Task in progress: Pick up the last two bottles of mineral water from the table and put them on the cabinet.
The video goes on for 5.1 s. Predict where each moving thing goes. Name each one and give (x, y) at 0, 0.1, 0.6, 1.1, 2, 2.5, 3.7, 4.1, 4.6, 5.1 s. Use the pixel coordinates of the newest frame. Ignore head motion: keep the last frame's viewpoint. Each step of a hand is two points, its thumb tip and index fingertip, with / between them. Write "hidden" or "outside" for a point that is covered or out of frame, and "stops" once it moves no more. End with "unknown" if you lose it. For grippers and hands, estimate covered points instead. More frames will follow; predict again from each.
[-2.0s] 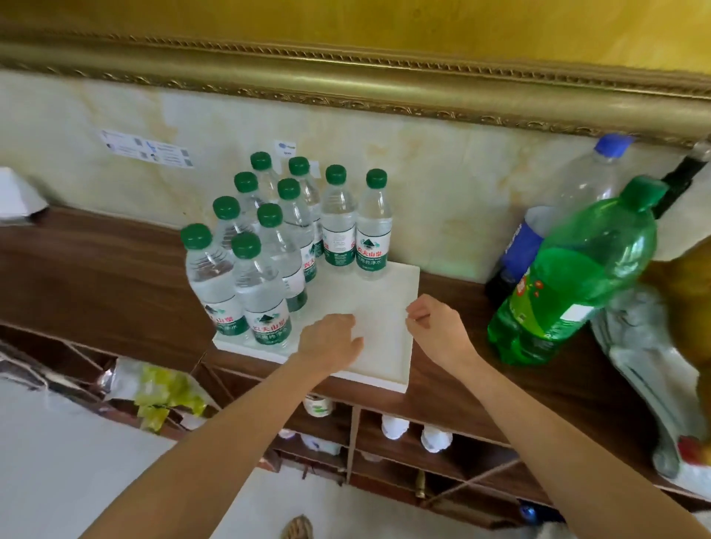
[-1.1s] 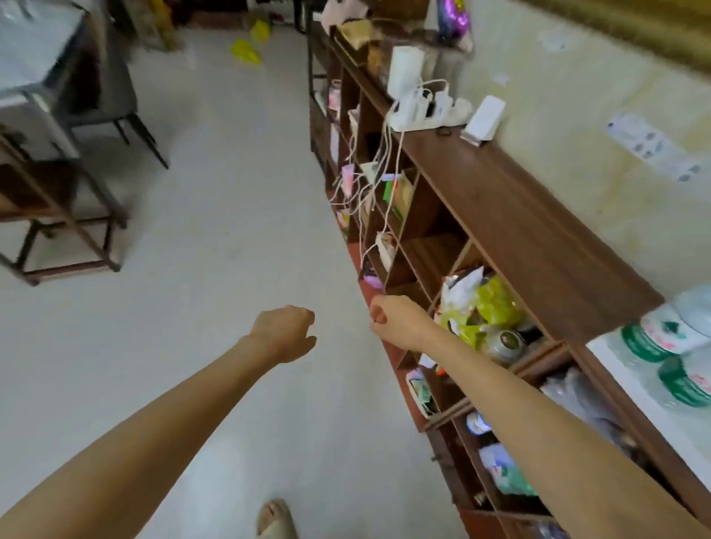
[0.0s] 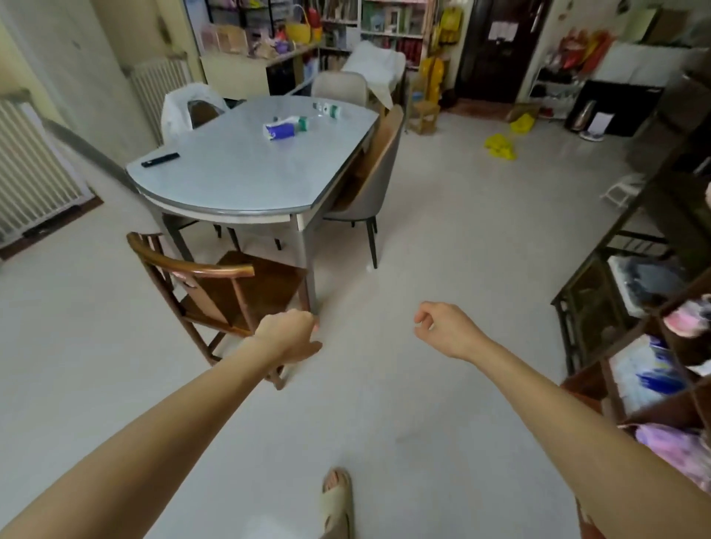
green-capped mineral water bottle: (294, 123) (294, 123) (294, 123) (294, 123) (294, 123) (296, 123) (338, 140) (363, 162) (397, 210) (436, 344)
green-capped mineral water bottle: (329, 110) (329, 110) (329, 110) (329, 110) (329, 110) (325, 113) (346, 124) (352, 139) (368, 180) (371, 302)
left hand: (323, 338)/(318, 325) (326, 292)/(323, 283) (376, 175)/(372, 173) (373, 128)/(369, 130) (331, 110)/(325, 114) (303, 115)/(287, 114) (340, 124)/(324, 131) (361, 141)/(353, 154) (393, 181)/(392, 200) (423, 306)/(440, 344)
right hand: (417, 328)/(416, 324) (411, 285)/(411, 283) (424, 175)/(425, 176) (402, 115)/(402, 116) (335, 101)/(334, 97) (323, 114)/(322, 107) (345, 124)/(341, 122) (355, 139)/(345, 141) (380, 180)/(360, 184) (400, 296)/(368, 318)

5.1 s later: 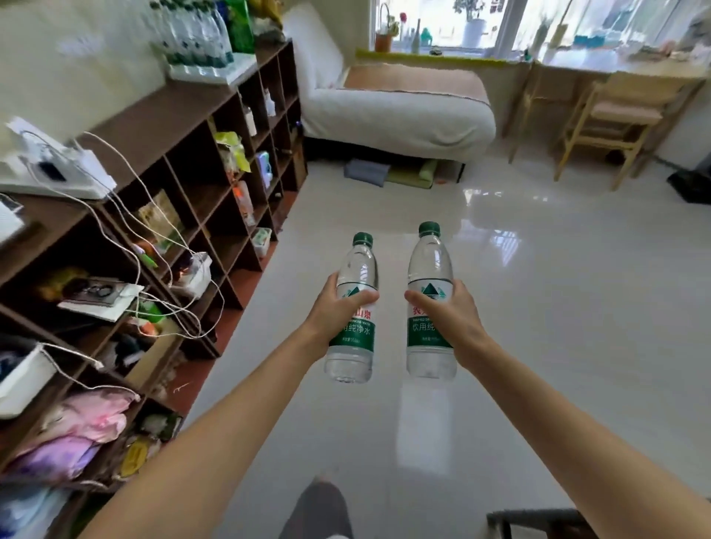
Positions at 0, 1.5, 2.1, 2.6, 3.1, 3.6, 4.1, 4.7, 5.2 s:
green-capped mineral water bottle: (354, 310) (271, 44) (248, 22) (218, 22) (207, 27) (204, 35) (197, 35) stops
green-capped mineral water bottle: (430, 302) (298, 36) (273, 19) (233, 19) (211, 25) (210, 33) (211, 34) (210, 39) (204, 39)
left hand: (378, 296)/(359, 276) (278, 35)/(269, 36) (250, 15)/(233, 15) (225, 26)/(205, 21) (213, 30)/(192, 30) (218, 49)/(212, 56) (215, 52)/(203, 56) (221, 56)/(216, 63) (239, 64)/(225, 63)
right hand: (404, 292)/(428, 280) (287, 30)/(294, 29) (266, 15)/(267, 10) (233, 19)/(229, 11) (217, 19)/(205, 19) (218, 33)/(207, 23) (220, 34)/(208, 27) (228, 42)/(215, 38) (223, 43)/(213, 41)

